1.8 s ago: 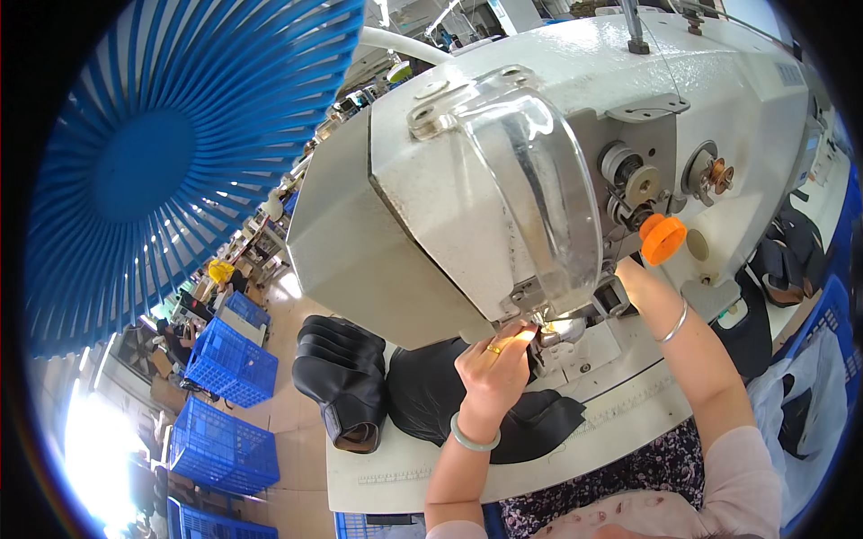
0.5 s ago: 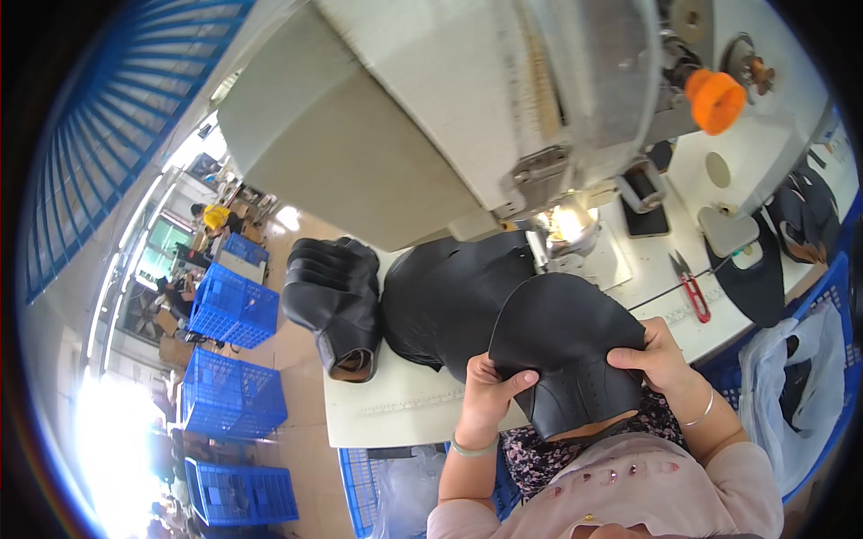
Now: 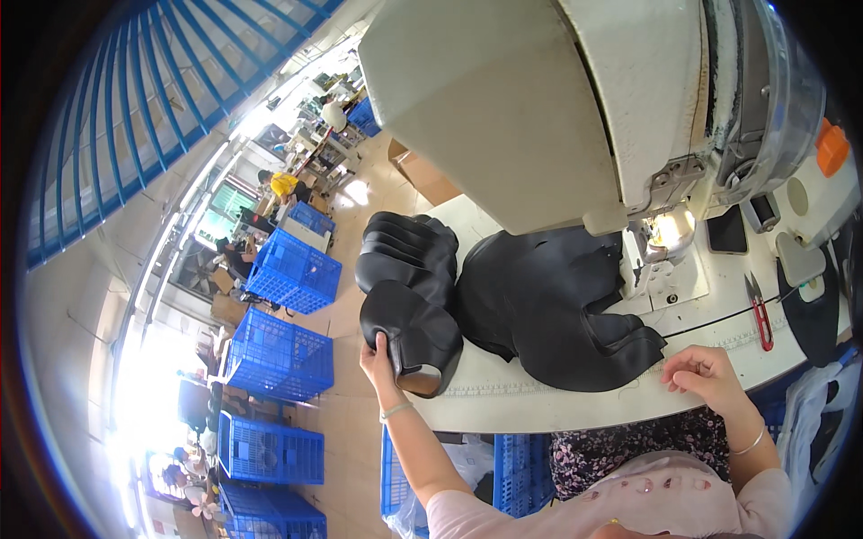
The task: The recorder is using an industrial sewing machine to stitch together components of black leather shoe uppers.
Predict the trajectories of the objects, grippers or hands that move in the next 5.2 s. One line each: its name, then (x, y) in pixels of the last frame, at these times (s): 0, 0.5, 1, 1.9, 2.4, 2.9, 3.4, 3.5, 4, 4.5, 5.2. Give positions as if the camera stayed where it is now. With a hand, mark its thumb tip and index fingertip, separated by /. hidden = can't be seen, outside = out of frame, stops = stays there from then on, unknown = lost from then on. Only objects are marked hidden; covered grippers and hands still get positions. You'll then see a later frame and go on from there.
stitched black leather shoe upper: (411, 337) (408, 314) stops
black leather heel piece with brown lining: hidden hidden hidden (689, 336) (687, 272) stops
black leather vamp piece: (553, 323) (553, 323) (553, 323) (553, 323) (593, 321) (627, 328) (640, 331) stops
left hand: (380, 329)/(379, 329) (363, 313)/(347, 307) (544, 322)/(552, 307) (615, 307)/(615, 289) (591, 287)/(596, 246) (628, 299)/(654, 255) (632, 295)/(652, 246) (628, 293)/(648, 246) (622, 291)/(650, 256) (627, 290)/(651, 252) (628, 295)/(653, 255)
right hand: (675, 379)/(666, 370) (779, 313)/(779, 308) (845, 301)/(850, 290) (712, 333)/(700, 283) (701, 277)/(684, 262) (698, 273)/(680, 260) (701, 270)/(678, 255) (703, 266)/(680, 253) (705, 260)/(681, 253) (708, 264)/(685, 257) (703, 258)/(688, 251)

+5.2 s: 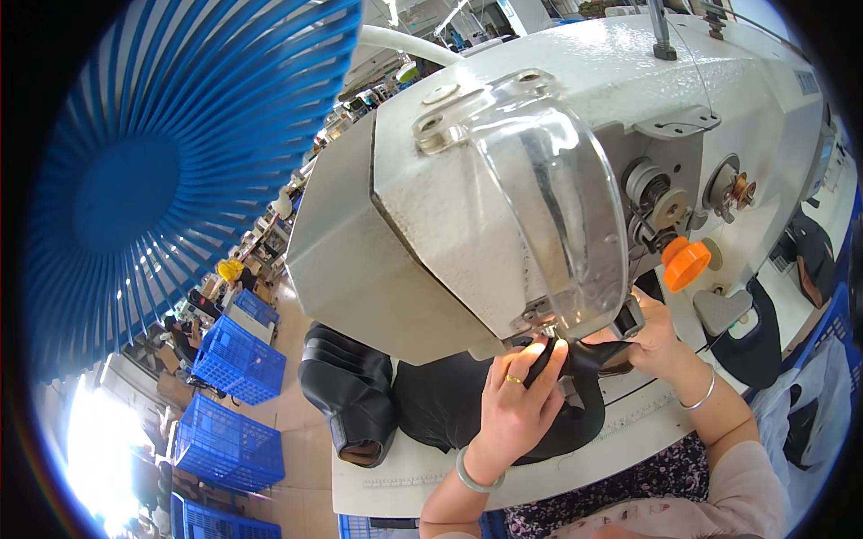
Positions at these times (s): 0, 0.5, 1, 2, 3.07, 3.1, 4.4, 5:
black leather heel piece with brown lining: (596, 354) (599, 347) (587, 362) (569, 367) (572, 360) (572, 360) (582, 355) (582, 349)
black leather vamp piece: (564, 416) (559, 423) (552, 431) (540, 427) (546, 423) (546, 424) (568, 421) (568, 412)
left hand: (545, 384)/(562, 348) (533, 380)/(556, 347) (529, 374)/(556, 349) (522, 372)/(548, 346) (525, 376)/(550, 347) (525, 377)/(550, 347) (546, 370)/(548, 341) (517, 374)/(519, 356)
right hand: (615, 338)/(597, 338) (595, 379)/(604, 359) (587, 358)/(588, 403) (578, 341)/(585, 382) (579, 335)/(596, 358) (579, 334)/(597, 358) (581, 332)/(599, 298) (595, 320)/(599, 312)

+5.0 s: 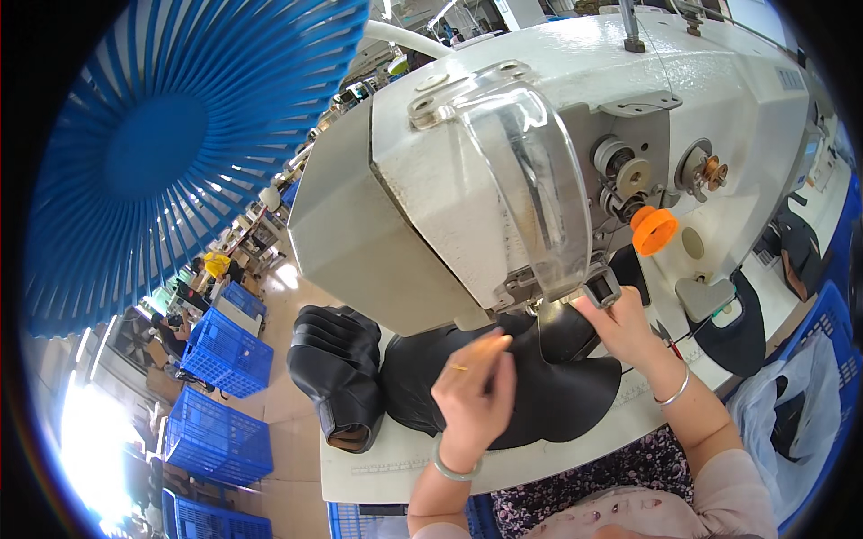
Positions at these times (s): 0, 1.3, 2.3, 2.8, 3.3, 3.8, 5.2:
black leather heel piece with brown lining: (566, 333) (575, 341) (578, 330) (580, 327) (581, 319) hidden hidden
black leather vamp piece: (553, 395) (577, 405) (593, 381) (596, 373) (591, 368) (598, 360) (588, 356)
left hand: (502, 355)/(503, 337) (546, 409)/(552, 387) (520, 374)/(544, 333) (514, 372)/(544, 331) (515, 369)/(544, 335) (531, 372)/(541, 334) (535, 373)/(550, 329)
right hand: (579, 304)/(583, 297) (574, 321)/(586, 314) (575, 305)/(589, 309) (577, 299)/(588, 305) (574, 286)/(584, 291) (574, 271)/(564, 271) (575, 281)/(571, 268)

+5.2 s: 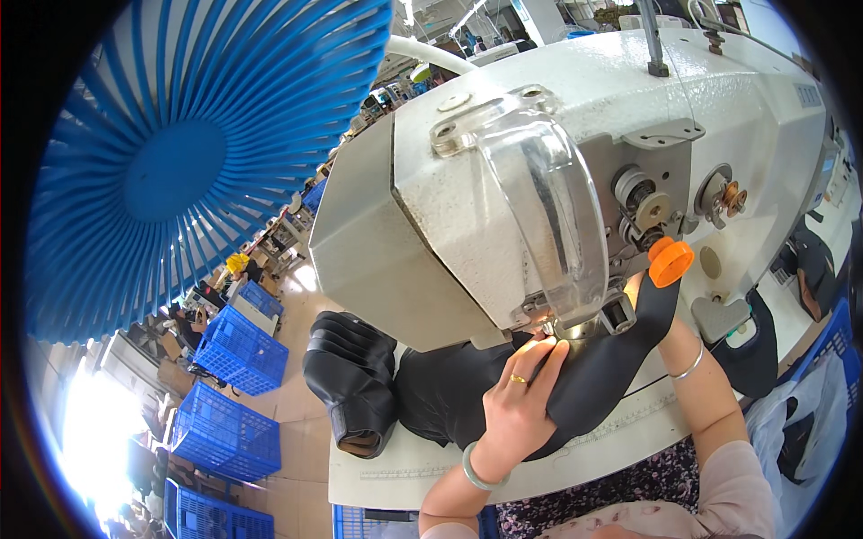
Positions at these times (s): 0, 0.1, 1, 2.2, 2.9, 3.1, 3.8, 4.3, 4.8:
black leather heel piece with brown lining: hidden hidden (603, 338) (597, 342) (589, 358) stops
black leather vamp piece: (601, 373) (604, 376) (590, 386) (559, 393) (553, 385) (571, 399) (564, 397) (568, 395) (575, 397)
left hand: (548, 389)/(565, 346) (551, 386)/(563, 348) (546, 383)/(557, 344) (520, 373)/(549, 341) (525, 390)/(545, 344) (534, 401)/(559, 357) (520, 402)/(556, 352) (527, 403)/(552, 345) (526, 407)/(564, 353)
right hand: (592, 298)/(588, 285) (589, 298)/(587, 286) (594, 299)/(598, 295) (602, 306)/(608, 316) (595, 309)/(598, 312) (596, 313)/(601, 312) (593, 314)/(600, 311) (598, 310)/(605, 306) (597, 308)/(605, 318)

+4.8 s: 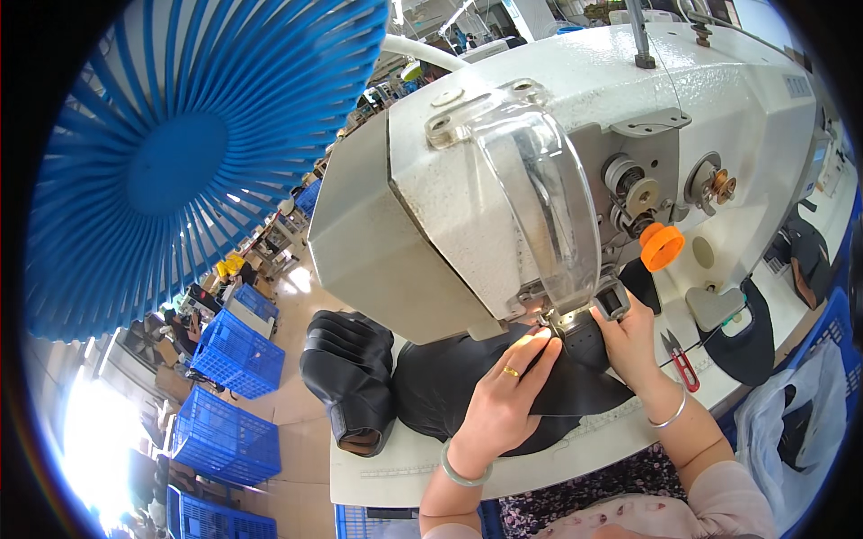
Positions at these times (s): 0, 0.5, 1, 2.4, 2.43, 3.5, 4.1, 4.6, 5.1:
black leather heel piece with brown lining: (585, 345) (582, 341) (581, 341) (593, 337) (593, 336) (588, 332) (595, 320) (594, 328) (590, 320)
black leather vamp piece: (573, 388) (567, 382) (569, 380) (579, 375) (579, 374) (575, 367) (590, 351) (583, 361) (588, 351)
left hand: (524, 399)/(560, 344) (512, 394)/(550, 339) (516, 392)/(552, 338) (518, 385)/(553, 344) (517, 385)/(553, 345) (512, 383)/(549, 340) (552, 387)/(558, 342) (544, 382)/(557, 345) (538, 375)/(556, 339)
right hand: (592, 299)/(600, 309) (592, 299)/(598, 298) (592, 301)/(595, 293) (587, 321)/(613, 326) (587, 319)/(612, 326) (590, 297)/(602, 311) (589, 302)/(617, 307) (587, 307)/(614, 309) (591, 300)/(608, 301)

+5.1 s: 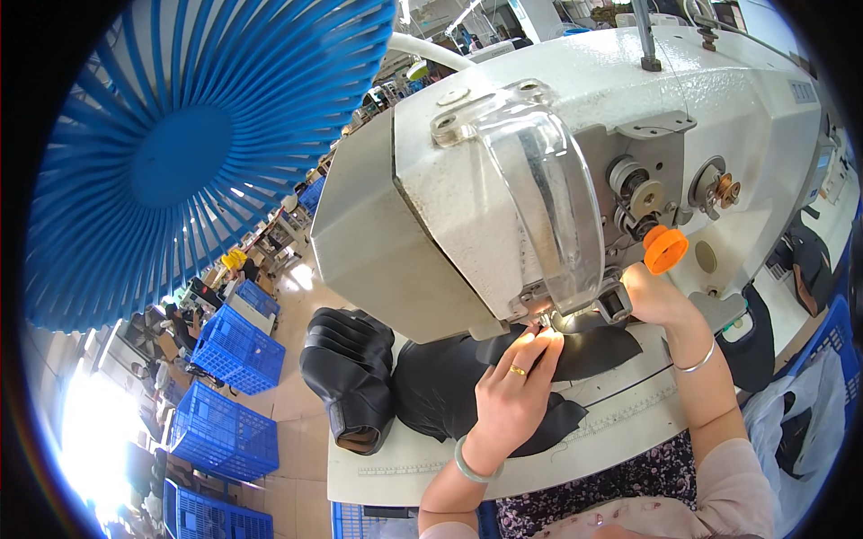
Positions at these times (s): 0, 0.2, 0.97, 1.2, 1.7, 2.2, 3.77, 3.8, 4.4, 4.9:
black leather heel piece with brown lining: (591, 322) (590, 320) (595, 323) (594, 323) (600, 325) (596, 334) (586, 346) (586, 346) (575, 346) (574, 347)
black leather vamp piece: (588, 353) (587, 351) (583, 357) (583, 354) (575, 354) (558, 358) (531, 335) (531, 336) hidden hidden
left hand: (538, 377)/(557, 341) (539, 376)/(556, 340) (538, 376)/(561, 341) (535, 372)/(558, 339) (527, 362)/(552, 338) (519, 354)/(539, 335) (540, 367)/(551, 346) (540, 366)/(551, 345) (536, 352)/(548, 336) (531, 357)/(545, 342)
right hand: (593, 303)/(610, 304) (593, 300)/(606, 301) (595, 301)/(603, 292) (593, 302)/(610, 296) (588, 304)/(621, 307) (589, 323)/(602, 315) (583, 347)/(594, 366) (582, 346)/(594, 366) (577, 324)/(592, 348) (576, 339)/(597, 323)

